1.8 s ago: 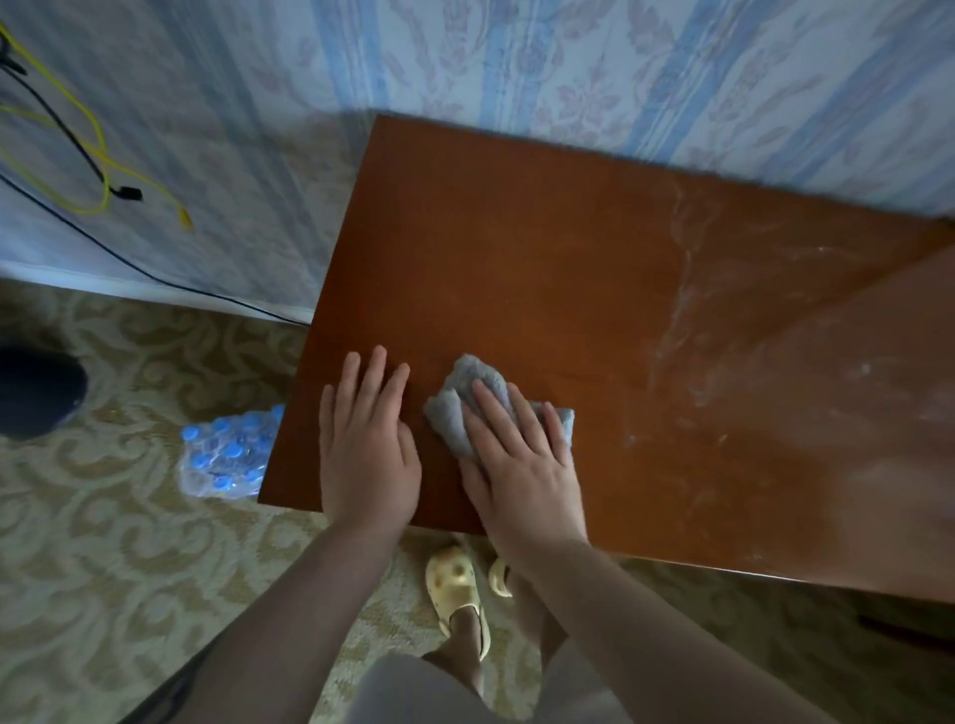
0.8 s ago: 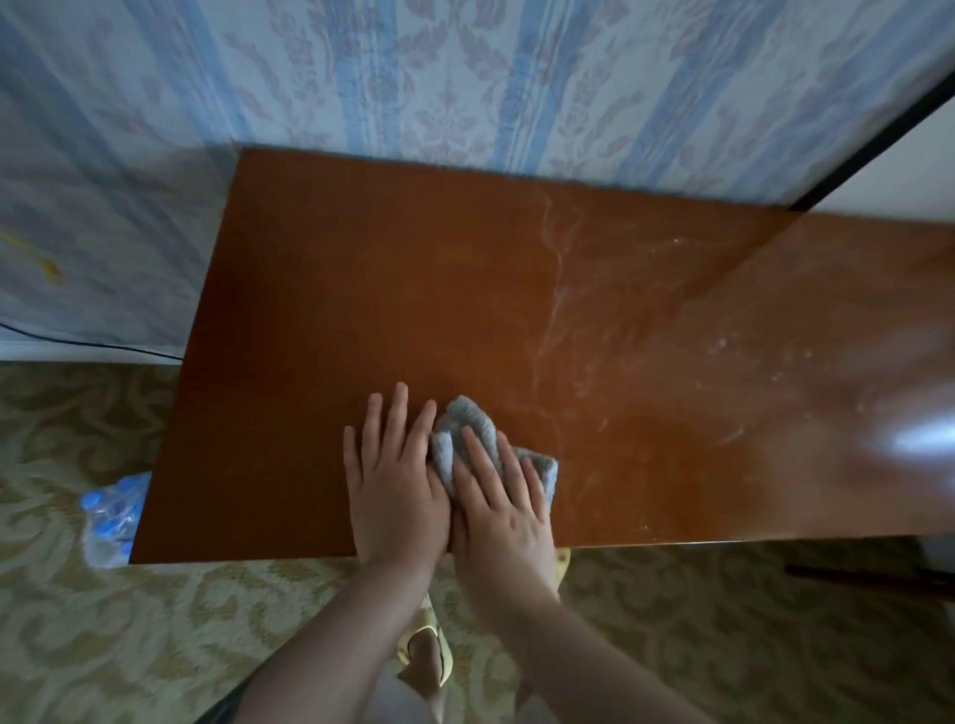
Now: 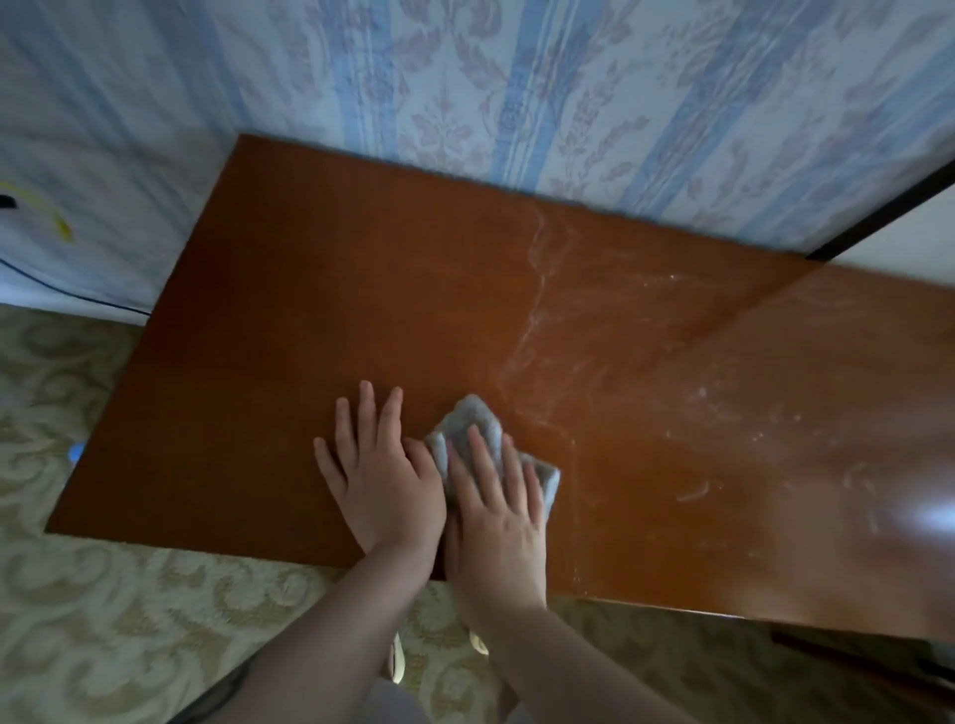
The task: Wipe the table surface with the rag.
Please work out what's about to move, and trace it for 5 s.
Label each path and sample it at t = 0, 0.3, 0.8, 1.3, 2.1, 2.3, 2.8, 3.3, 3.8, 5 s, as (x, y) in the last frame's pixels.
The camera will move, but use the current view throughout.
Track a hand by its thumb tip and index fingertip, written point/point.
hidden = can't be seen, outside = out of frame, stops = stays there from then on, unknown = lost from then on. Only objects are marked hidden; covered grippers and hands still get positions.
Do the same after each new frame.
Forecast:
gray cleaning rag: (485, 455) (529, 402) (535, 380) (549, 407) (552, 337) (559, 370) (584, 326) (598, 325) (600, 288) (547, 246)
left hand: (402, 435)/(390, 387) (408, 436)/(388, 389) (442, 411)/(412, 368) (474, 365)/(453, 329) (480, 370)/(453, 337) (481, 369)/(452, 333) (477, 370)/(451, 333) (478, 363)/(453, 328) (490, 277)/(482, 245) (491, 264)/(478, 248)
right hand: (446, 504)/(445, 448) (522, 439)/(509, 392) (516, 420)/(501, 372) (526, 450)/(507, 406) (532, 373)/(514, 340) (567, 408)/(532, 375) (580, 352)/(561, 315) (590, 347)/(575, 314) (578, 307)/(584, 272) (539, 270)/(528, 239)

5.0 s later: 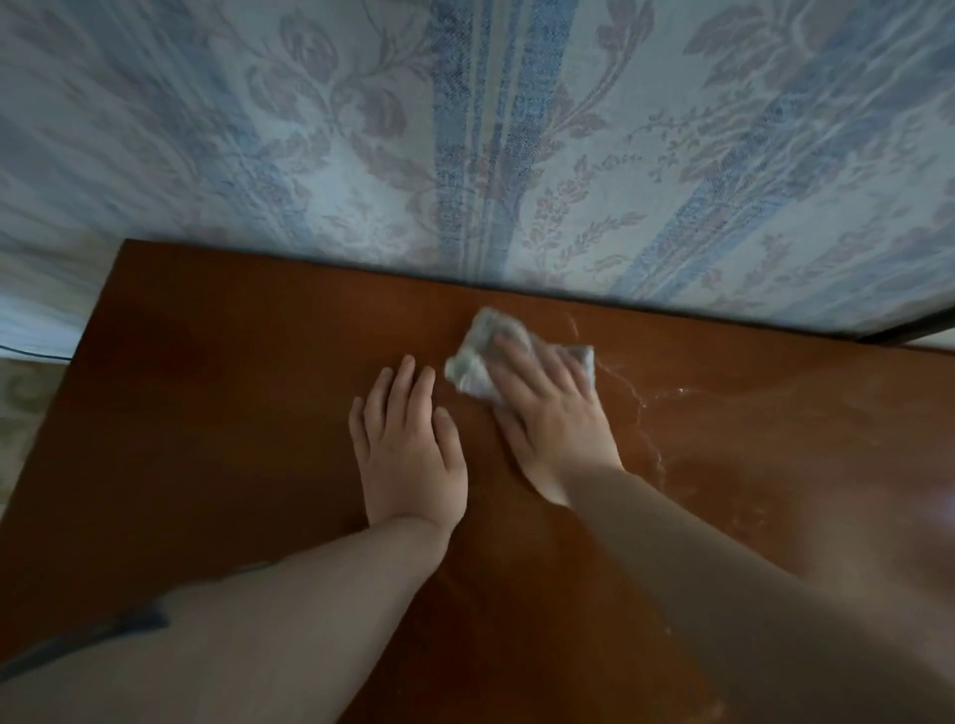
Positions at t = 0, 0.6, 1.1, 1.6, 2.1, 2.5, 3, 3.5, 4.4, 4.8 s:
gray cleaning rag: (513, 363) (474, 367) (518, 344) (549, 372) (555, 468) (519, 531) outside outside (472, 612) (368, 665)
left hand: (435, 405)/(425, 367) (432, 405)/(418, 371) (436, 406)/(423, 367) (324, 508)/(330, 457) (324, 572)/(323, 509) (318, 623)/(324, 555) (273, 667)/(291, 590) (186, 655)/(170, 586) (193, 649)/(206, 578) (202, 647)/(206, 579)
right hand: (502, 399)/(489, 351) (451, 405)/(436, 355) (508, 381)/(492, 327) (522, 402)/(517, 357) (517, 502)/(522, 452) (488, 565)/(489, 509) outside outside (450, 623)/(447, 580) (364, 698)/(334, 656)

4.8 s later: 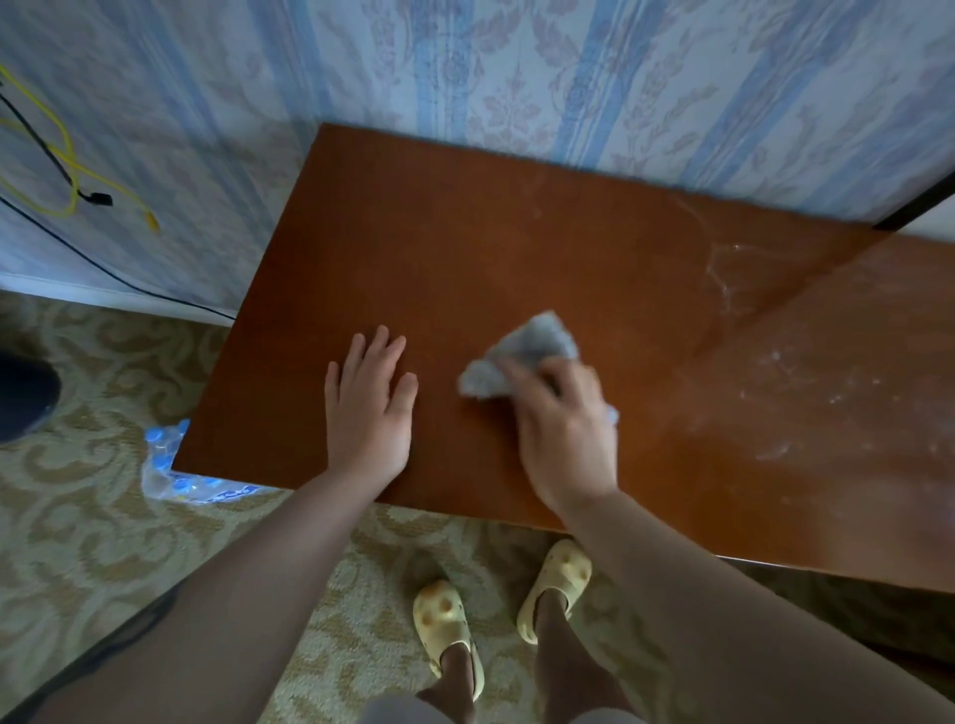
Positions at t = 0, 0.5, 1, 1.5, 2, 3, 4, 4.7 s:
gray cleaning rag: (534, 369) (616, 344) (606, 282) (541, 237) (561, 205) (458, 174) (284, 156) (434, 218)
left hand: (405, 365)/(400, 330) (439, 301)/(423, 269) (435, 257)/(421, 228) (431, 257)/(421, 239) (436, 257)/(423, 235) (435, 257)/(411, 223) (351, 295)/(348, 262) (325, 268)/(318, 238)
right hand: (529, 396)/(510, 362) (597, 343)/(602, 307) (583, 284)/(585, 248) (510, 258)/(520, 222) (527, 233)/(539, 200) (437, 197)/(440, 161) (281, 171)/(263, 148) (414, 242)/(423, 223)

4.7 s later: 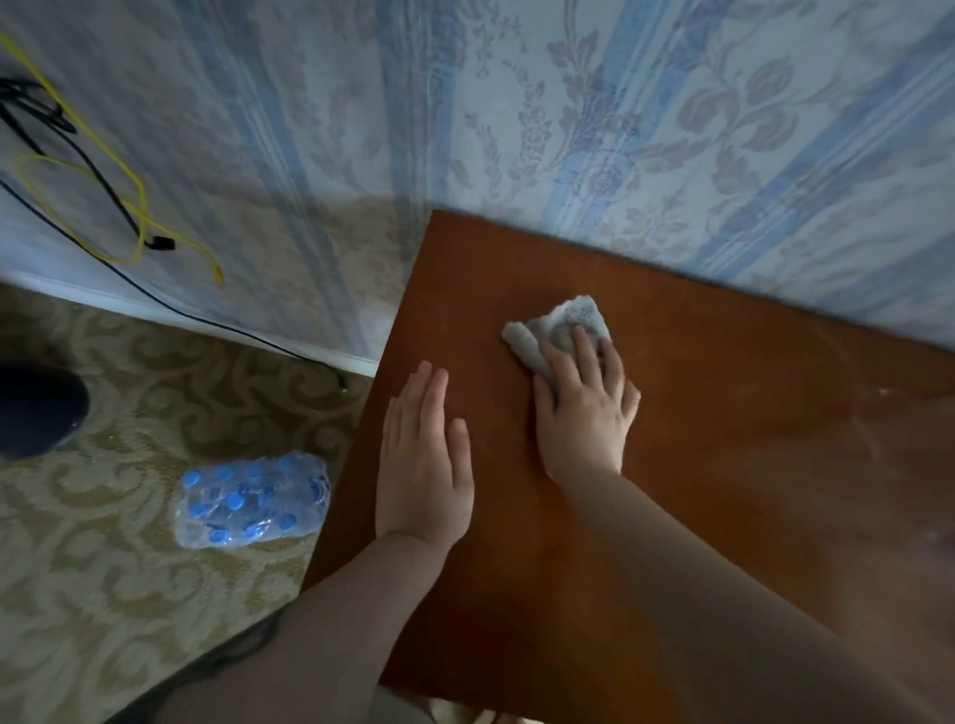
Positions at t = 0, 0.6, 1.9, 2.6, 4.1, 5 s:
gray cleaning rag: (564, 343) (431, 455) (549, 510) (574, 549) outside (816, 665)
left hand: (455, 415)/(442, 370) (378, 481)/(372, 432) (397, 592)/(340, 545) (522, 564)/(494, 511) (700, 586)/(712, 538) (738, 531)/(745, 484)
right hand: (542, 371)/(547, 343) (426, 502)/(406, 454) (529, 552)/(530, 498) (551, 588)/(537, 543) outside (767, 675)/(787, 630)

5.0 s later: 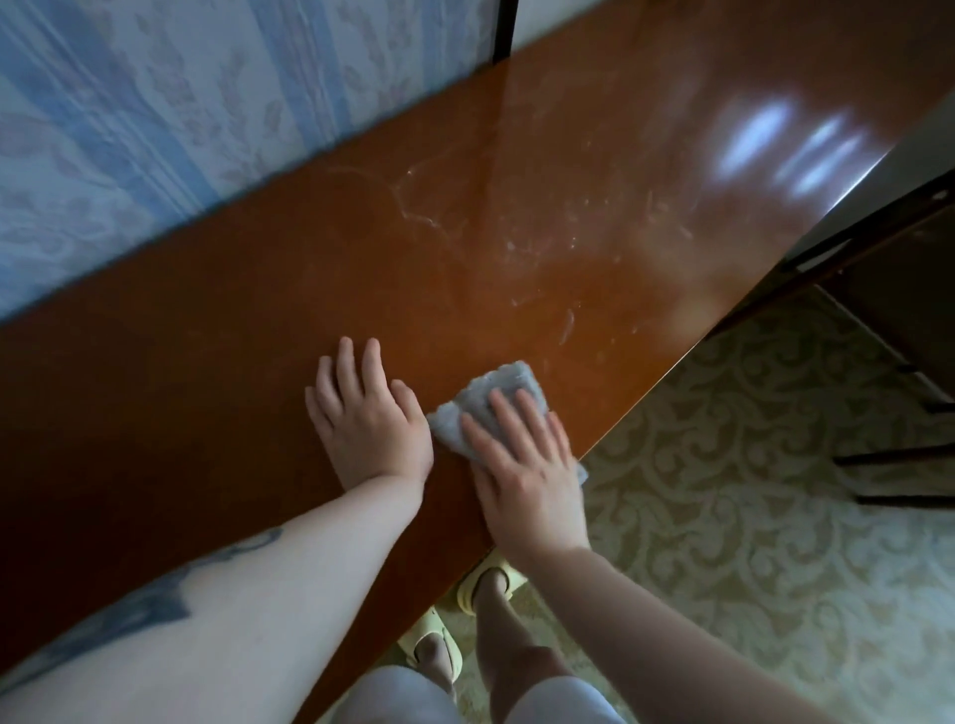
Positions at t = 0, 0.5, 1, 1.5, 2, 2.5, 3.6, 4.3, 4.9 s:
gray cleaning rag: (498, 418) (489, 414) (479, 418) (475, 401) (472, 385) (530, 361) (477, 368) (574, 370) (499, 382)
right hand: (479, 459)/(468, 416) (477, 460)/(460, 415) (476, 466)/(443, 427) (470, 448)/(436, 411) (475, 424)/(443, 389) (520, 398)/(508, 355) (477, 406)/(453, 366) (549, 397)/(558, 353) (470, 427)/(473, 370)

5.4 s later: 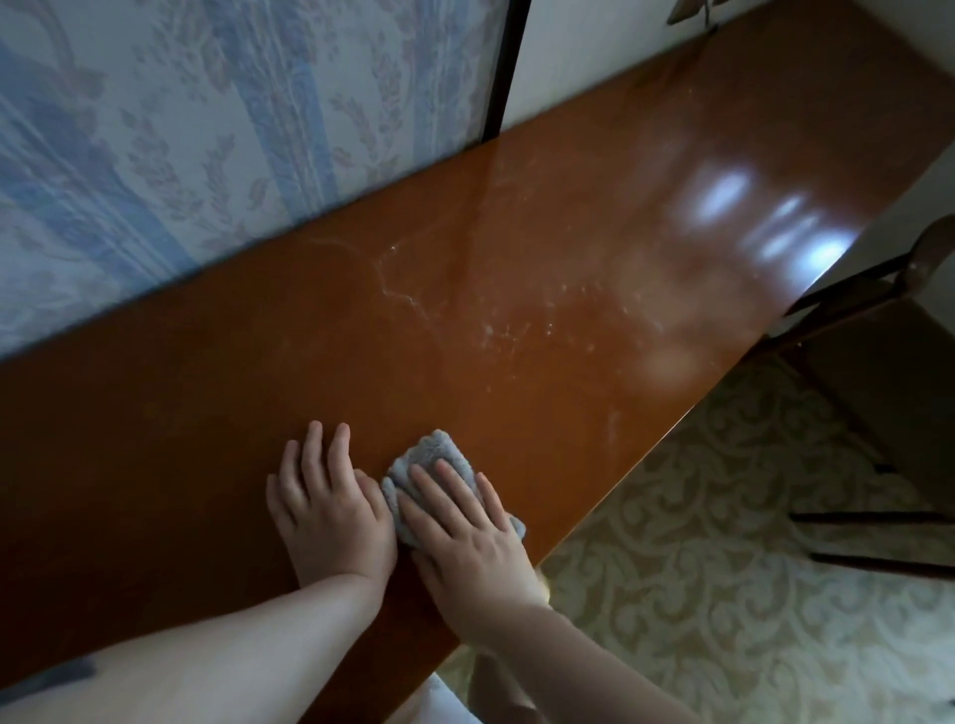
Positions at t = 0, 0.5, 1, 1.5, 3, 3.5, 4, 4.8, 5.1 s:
gray cleaning rag: (440, 490) (504, 430) (571, 417) (602, 418) (479, 450) (476, 430) (487, 423) (491, 424) (429, 384)
left hand: (347, 478)/(337, 437) (351, 480)/(336, 439) (350, 475)/(337, 438) (353, 476)/(336, 438) (346, 476)/(335, 439) (351, 476)/(338, 438) (350, 474)/(335, 437) (348, 467)/(324, 432) (332, 476)/(304, 442)
right hand: (422, 546)/(403, 492) (499, 473)/(483, 422) (554, 444)/(560, 398) (580, 438)/(597, 396) (448, 480)/(455, 430) (449, 455)/(460, 402) (476, 455)/(469, 409) (481, 471)/(462, 419) (432, 420)/(405, 377)

